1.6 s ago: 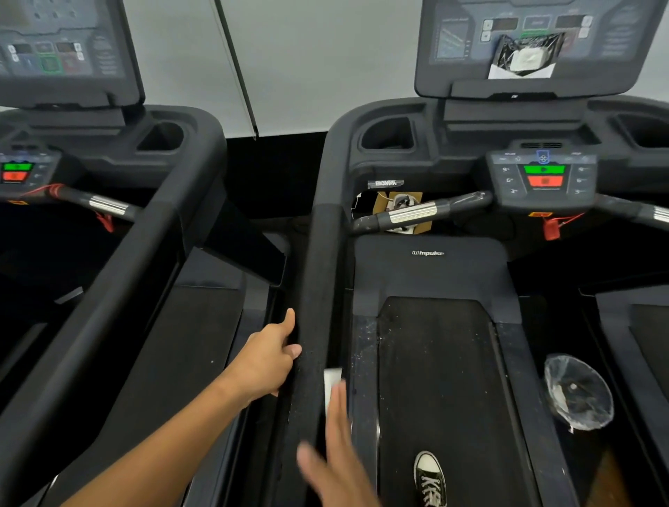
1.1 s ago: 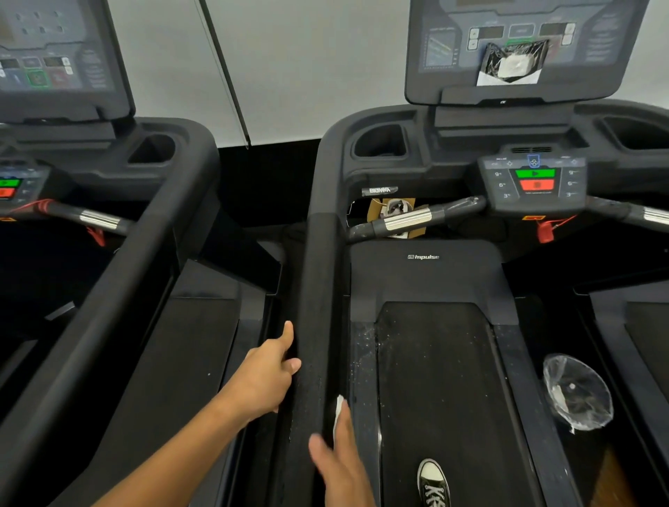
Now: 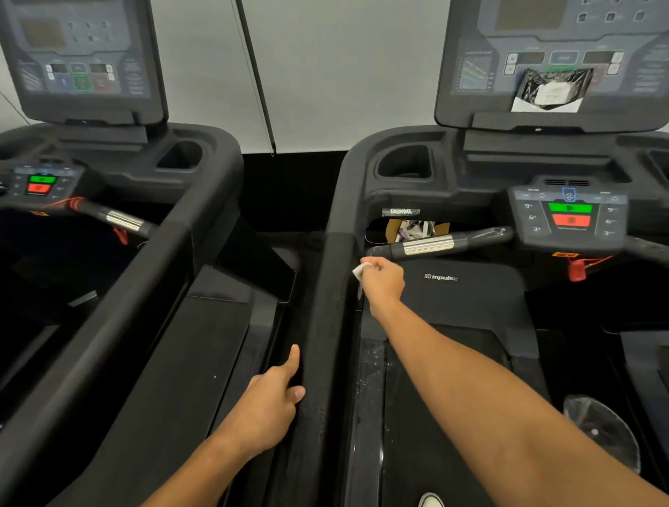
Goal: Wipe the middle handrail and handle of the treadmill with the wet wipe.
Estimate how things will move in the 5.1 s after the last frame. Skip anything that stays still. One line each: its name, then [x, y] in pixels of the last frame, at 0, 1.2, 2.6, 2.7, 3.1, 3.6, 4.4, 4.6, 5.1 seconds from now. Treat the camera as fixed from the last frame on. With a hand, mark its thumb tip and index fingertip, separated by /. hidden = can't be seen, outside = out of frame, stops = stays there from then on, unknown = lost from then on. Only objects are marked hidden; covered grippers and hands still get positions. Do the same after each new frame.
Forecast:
white wet wipe: [361, 272] [359, 394] [368, 261] [369, 257] [363, 263] [387, 254] [370, 257] [364, 259] [446, 242]
left hand: [296, 385]/[293, 339] [311, 373]/[308, 320] [346, 269]/[342, 226] [349, 256]/[344, 217] [349, 252]/[343, 218] [344, 257]/[340, 223] [345, 257]/[339, 224] [351, 260]/[342, 223] [357, 244]/[346, 212]
right hand: [368, 273]/[357, 261] [355, 394]/[355, 382] [373, 256]/[368, 257] [378, 255]/[368, 247] [369, 261]/[367, 245] [401, 255]/[384, 241] [374, 258]/[375, 244] [370, 264]/[365, 243] [458, 239]/[451, 229]

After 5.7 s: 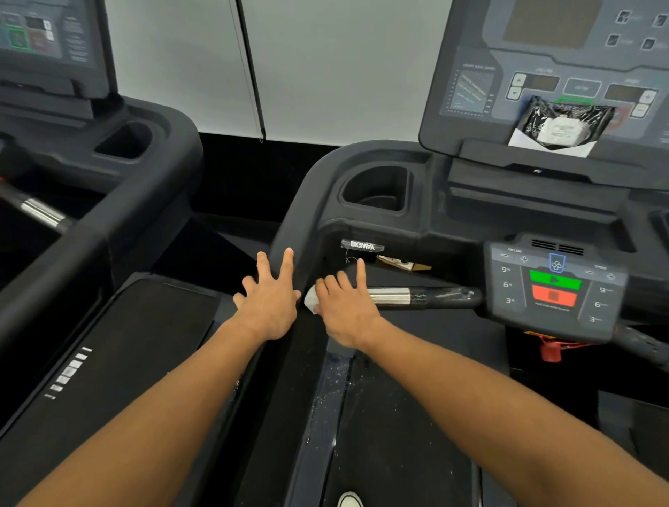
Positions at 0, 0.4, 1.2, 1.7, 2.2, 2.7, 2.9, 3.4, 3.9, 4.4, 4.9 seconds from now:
white wet wipe: [311, 300] [345, 298] hidden hidden hidden hidden hidden hidden hidden hidden hidden
right hand: [322, 308]/[325, 282] [348, 304]/[359, 286] [418, 308]/[423, 279] [362, 318]/[371, 275] [412, 328]/[420, 275] [326, 314]/[320, 277] [374, 306]/[372, 274] [417, 313]/[450, 282] [447, 326]/[469, 283] [449, 324]/[441, 278] [329, 305]/[331, 287]

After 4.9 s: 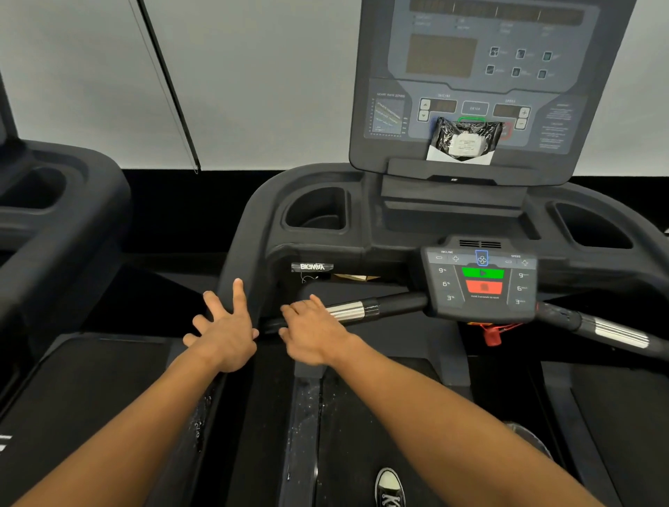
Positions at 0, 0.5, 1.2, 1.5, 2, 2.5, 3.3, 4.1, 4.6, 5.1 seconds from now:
white wet wipe: hidden hidden [308, 325] [376, 305] [532, 307] [595, 303] [537, 310] [626, 331] [626, 328] [627, 324]
left hand: [250, 328]/[233, 278] [250, 328]/[236, 277] [288, 324]/[285, 273] [319, 312]/[309, 262] [483, 303]/[486, 249] [557, 309]/[553, 246] [532, 323]/[538, 247] [537, 321]/[541, 250] [538, 321]/[544, 251] [538, 322]/[542, 259]
right hand: [287, 332]/[287, 313] [381, 317]/[389, 299] [318, 332]/[308, 308] [396, 310]/[374, 284] [549, 316]/[538, 286] [618, 310]/[601, 281] [546, 314]/[536, 295] [640, 350]/[623, 312] [544, 331]/[543, 292] [624, 336]/[623, 314]

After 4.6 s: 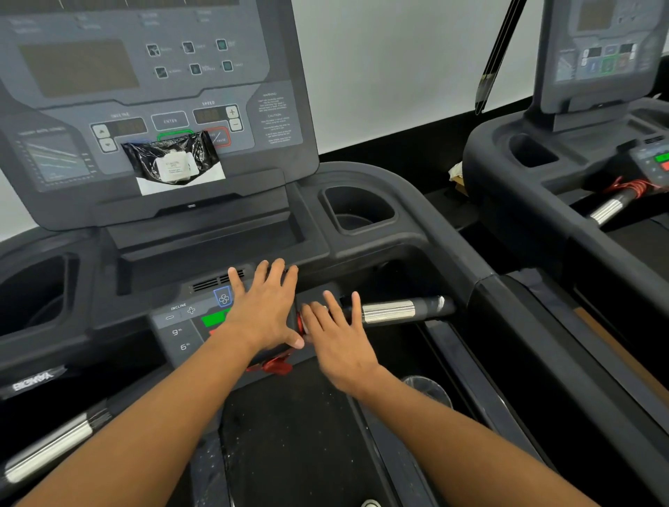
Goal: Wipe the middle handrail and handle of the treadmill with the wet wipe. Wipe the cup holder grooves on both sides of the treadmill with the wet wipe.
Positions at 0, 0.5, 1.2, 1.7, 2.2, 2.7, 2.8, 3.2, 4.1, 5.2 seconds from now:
white wet wipe: [390, 306] [388, 304] [426, 302] [422, 298] [324, 310] [432, 296] [435, 293] [440, 292] [388, 309] [360, 247]
left hand: [303, 340]/[293, 260] [304, 341]/[298, 268] [308, 335]/[309, 305] [307, 335]/[308, 306] [310, 333]/[302, 292] [308, 335]/[298, 292] [308, 336]/[298, 292] [307, 337]/[300, 296] [287, 338]/[282, 258] [303, 296]/[288, 242]
right hand: [321, 342]/[308, 302] [384, 319]/[387, 291] [435, 313]/[426, 283] [437, 322]/[422, 287] [350, 337]/[330, 297] [450, 321]/[442, 290] [450, 323]/[446, 295] [434, 318]/[434, 304] [401, 325]/[395, 302] [371, 256]/[361, 240]

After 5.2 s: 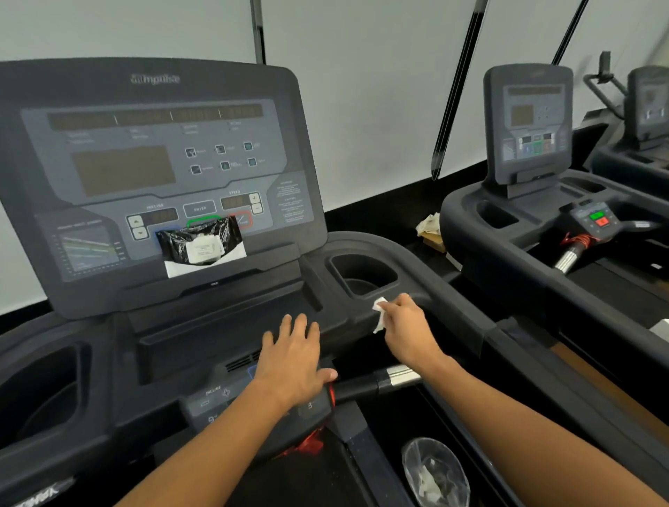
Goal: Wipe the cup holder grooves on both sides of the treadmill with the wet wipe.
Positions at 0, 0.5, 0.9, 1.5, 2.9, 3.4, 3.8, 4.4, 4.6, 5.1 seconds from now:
white wet wipe: [379, 313] [382, 285] [380, 303] [395, 288] [354, 291] [350, 281] [347, 274] [343, 263] [336, 266] [331, 260]
left hand: [337, 366]/[315, 313] [336, 322]/[317, 289] [341, 319]/[325, 287] [342, 314]/[329, 291] [335, 312]/[316, 271] stops
right hand: [391, 320]/[378, 305] [382, 321]/[395, 283] [361, 333]/[377, 304] [362, 307]/[385, 289] [358, 281]/[350, 285] [359, 285]/[358, 286] [378, 285]/[376, 289] [349, 263]/[342, 257] [339, 268]/[334, 263] [340, 253]/[333, 253]

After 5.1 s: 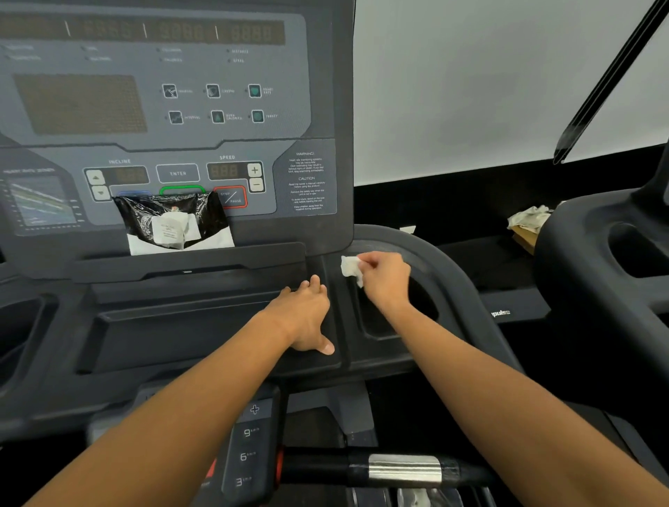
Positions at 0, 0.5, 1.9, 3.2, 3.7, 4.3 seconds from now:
white wet wipe: [352, 268] [368, 335] [359, 330] outside outside outside
left hand: [329, 347]/[324, 283] [330, 348]/[325, 281] [330, 347]/[321, 283] outside outside outside
right hand: [366, 263]/[358, 259] [378, 322]/[364, 327] [362, 319]/[360, 324] outside outside outside

